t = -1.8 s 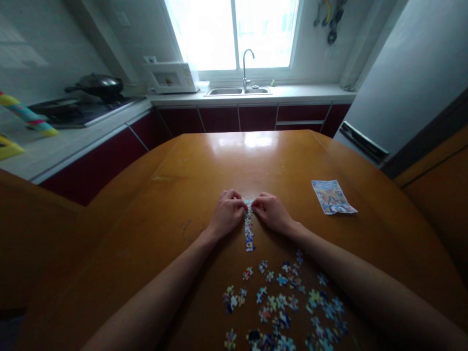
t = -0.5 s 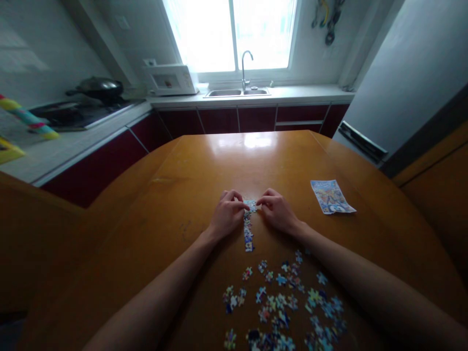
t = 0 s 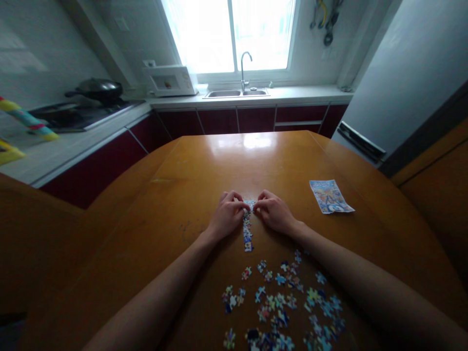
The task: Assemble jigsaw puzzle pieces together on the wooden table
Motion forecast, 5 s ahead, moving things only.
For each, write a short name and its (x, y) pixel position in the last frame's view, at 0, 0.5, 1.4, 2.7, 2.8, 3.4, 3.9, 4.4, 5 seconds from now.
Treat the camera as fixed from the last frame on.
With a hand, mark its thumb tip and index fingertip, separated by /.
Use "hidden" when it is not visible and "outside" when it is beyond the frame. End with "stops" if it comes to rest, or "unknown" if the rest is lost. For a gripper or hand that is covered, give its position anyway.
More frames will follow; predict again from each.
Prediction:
left hand: (245, 208)/(251, 211) (242, 207)/(250, 211) (238, 204)/(245, 201) stops
right hand: (258, 209)/(253, 213) (267, 201)/(257, 204) (264, 200)/(257, 205) (265, 199)/(258, 204) (265, 199)/(258, 204) (265, 199)/(258, 204) (268, 192)/(262, 193) (314, 285)/(313, 293) (314, 289)/(313, 296)

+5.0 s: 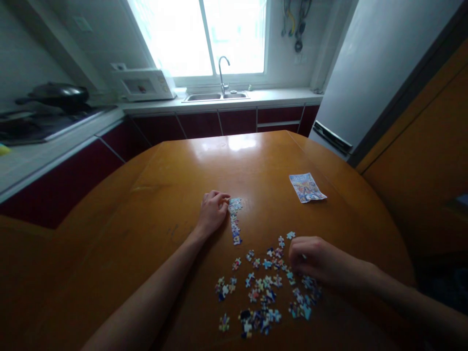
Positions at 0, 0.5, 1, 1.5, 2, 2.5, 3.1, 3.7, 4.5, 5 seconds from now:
yellow-green puzzle piece: (296, 272) (240, 207) stops
left hand: (225, 202)/(230, 199) (223, 202)/(229, 204) (225, 207)/(233, 212) (226, 208)/(236, 212) (225, 207)/(236, 210) (226, 210)/(238, 213) (226, 208)/(237, 209) (226, 211)/(237, 215) stops
right hand: (294, 266)/(293, 272) (242, 210)/(237, 207) (239, 213)/(240, 214) (239, 215)/(241, 214) (245, 210)/(241, 212) (246, 208)/(240, 214) (247, 207)/(241, 212) (244, 212)/(240, 217) (248, 205)/(241, 211) (249, 202)/(242, 207)

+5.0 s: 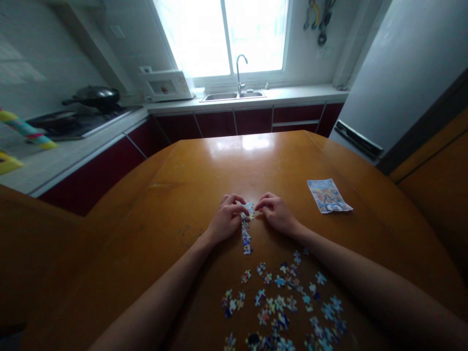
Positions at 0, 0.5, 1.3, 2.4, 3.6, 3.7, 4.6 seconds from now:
right hand: (263, 207)/(255, 212) (263, 207)/(255, 211) (256, 216)/(251, 222) (263, 208)/(255, 213) (262, 206)/(254, 208) (262, 206)/(255, 209) (230, 295)/(239, 299)

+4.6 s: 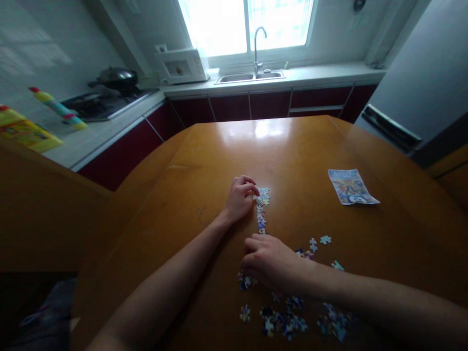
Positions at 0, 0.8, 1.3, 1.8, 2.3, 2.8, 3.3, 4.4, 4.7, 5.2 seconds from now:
yellowish multicolored puzzle piece: (243, 272) (267, 203) stops
left hand: (249, 193)/(259, 197) (252, 196)/(258, 204) (255, 198)/(260, 207) (255, 198)/(261, 208) (258, 198)/(265, 206) (257, 199)/(266, 207) (257, 199)/(265, 208) (256, 198)/(262, 208) (258, 200)/(265, 208) (258, 200)/(265, 208)
right hand: (245, 270)/(253, 275) (270, 201)/(269, 203) (269, 203)/(265, 205) (269, 203)/(266, 205) (274, 198)/(268, 197) (273, 206)/(268, 210) (274, 204)/(269, 208) (278, 199)/(271, 203) (275, 204)/(269, 209) (274, 204)/(269, 208)

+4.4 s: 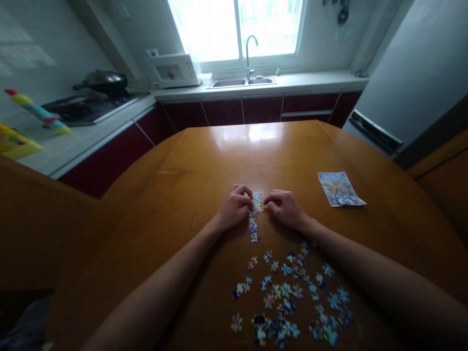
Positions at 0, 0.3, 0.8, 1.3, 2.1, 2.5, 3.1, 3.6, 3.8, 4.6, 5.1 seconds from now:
right hand: (270, 203)/(264, 207) (267, 209)/(262, 214) (267, 209)/(261, 213) (266, 209)/(260, 213) (266, 208)/(261, 213) (269, 202)/(261, 205) (273, 195)/(266, 196) (273, 195)/(264, 196) (273, 195)/(265, 196) (273, 197)/(264, 197) (268, 207)/(260, 210)

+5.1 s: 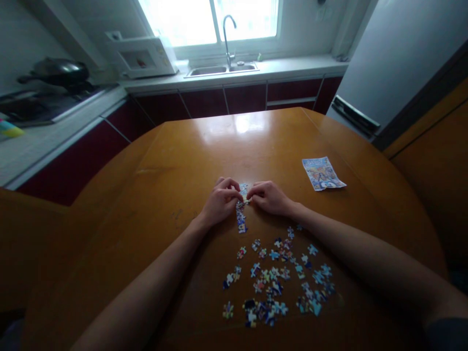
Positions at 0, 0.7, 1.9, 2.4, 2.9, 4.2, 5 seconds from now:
right hand: (254, 198)/(246, 202) (254, 197)/(247, 202) (258, 189)/(249, 192) (259, 185)/(252, 187) (259, 185)/(252, 186) (260, 185)/(253, 186) (253, 288)/(254, 294)

